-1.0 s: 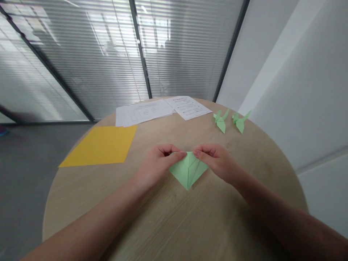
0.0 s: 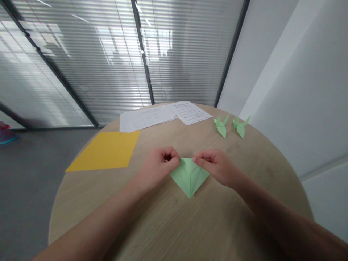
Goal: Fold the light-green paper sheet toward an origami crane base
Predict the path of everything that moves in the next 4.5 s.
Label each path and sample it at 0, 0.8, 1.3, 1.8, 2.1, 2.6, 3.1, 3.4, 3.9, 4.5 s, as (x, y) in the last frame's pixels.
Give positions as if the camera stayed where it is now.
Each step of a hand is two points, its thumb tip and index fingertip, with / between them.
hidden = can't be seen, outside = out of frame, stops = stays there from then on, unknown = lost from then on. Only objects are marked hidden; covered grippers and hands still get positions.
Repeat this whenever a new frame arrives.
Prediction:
light-green folded paper: (190, 175) (185, 175) (186, 180) (188, 191) (188, 193) (193, 181) (192, 177) (192, 187) (190, 183) (192, 174)
left hand: (179, 160)/(177, 166) (186, 162)/(183, 170) (187, 165)/(182, 173) (185, 173)/(187, 177) (184, 176)/(185, 179) (176, 169)/(176, 173) (185, 160)/(183, 170) (189, 169)/(185, 179) (187, 165)/(183, 175) (182, 159)/(174, 169)
right hand: (192, 160)/(194, 169) (193, 163)/(191, 170) (193, 165)/(189, 169) (193, 174)/(196, 177) (191, 175)/(195, 178) (200, 166)/(201, 171) (200, 165)/(201, 169) (196, 170)/(195, 175) (199, 169)/(202, 173) (203, 160)/(207, 163)

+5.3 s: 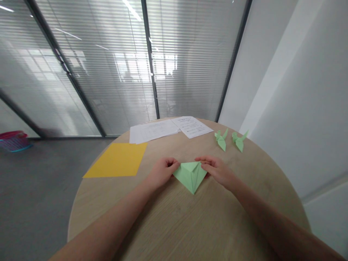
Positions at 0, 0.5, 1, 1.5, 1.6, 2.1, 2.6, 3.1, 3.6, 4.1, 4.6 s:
light-green folded paper: (192, 175) (189, 175) (191, 177) (191, 176) (192, 175) (192, 170) (190, 172) (189, 173) (191, 170) stops
left hand: (181, 164)/(178, 172) (181, 163)/(181, 170) (184, 164)/(183, 170) (183, 164)/(178, 165) (183, 164)/(184, 166) (181, 166)/(186, 159) (179, 167)/(185, 162) (184, 166)/(183, 165) (177, 171)/(185, 163) (180, 171)/(187, 166) (181, 170)/(185, 160)
right hand: (199, 166)/(194, 162) (195, 166)/(193, 165) (196, 162)/(195, 169) (197, 161)/(198, 168) (198, 160)/(198, 167) (199, 164)/(194, 157) (195, 171)/(195, 167) (196, 176)/(191, 166) (200, 174)/(190, 161) (203, 170)/(194, 156) (199, 170)/(193, 157)

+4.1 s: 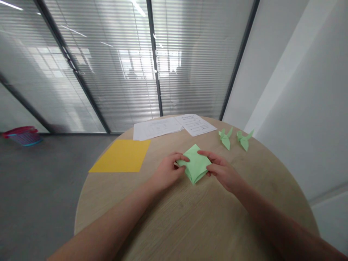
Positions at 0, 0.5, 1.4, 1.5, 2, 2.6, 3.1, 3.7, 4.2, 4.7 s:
light-green folded paper: (195, 165) (193, 165) (197, 172) (197, 173) (196, 170) (194, 169) (193, 169) (195, 168) (198, 165) (195, 159)
left hand: (183, 168)/(190, 164) (183, 167)/(188, 158) (196, 179)/(195, 175) (196, 177)/(197, 173) (194, 175)/(197, 170) (194, 174)/(197, 166) (195, 177)/(194, 167) (196, 180)/(196, 165) (194, 174)/(201, 166) (189, 167)/(186, 148)
right hand: (206, 168)/(197, 154) (201, 168)/(196, 155) (198, 173)/(194, 154) (198, 171)/(194, 154) (197, 171)/(192, 155) (196, 172)/(193, 152) (196, 173)/(192, 154) (198, 169)/(195, 152) (201, 161)/(200, 154) (206, 156)/(206, 152)

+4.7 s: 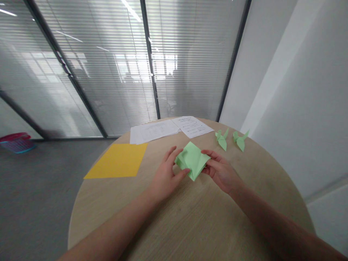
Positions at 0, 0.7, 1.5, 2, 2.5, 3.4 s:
light-green folded paper: (192, 161) (190, 163) (192, 166) (190, 167) (192, 172) (194, 176)
left hand: (186, 169)/(183, 151) (179, 168)/(184, 158) (177, 168)/(184, 158) (178, 165)/(185, 155) (177, 167)/(186, 161) (186, 162)/(187, 170)
right hand: (202, 158)/(203, 153) (202, 161)/(201, 155) (199, 167)/(199, 157) (200, 166)/(196, 156) (201, 170)/(196, 160) (196, 164)/(196, 164)

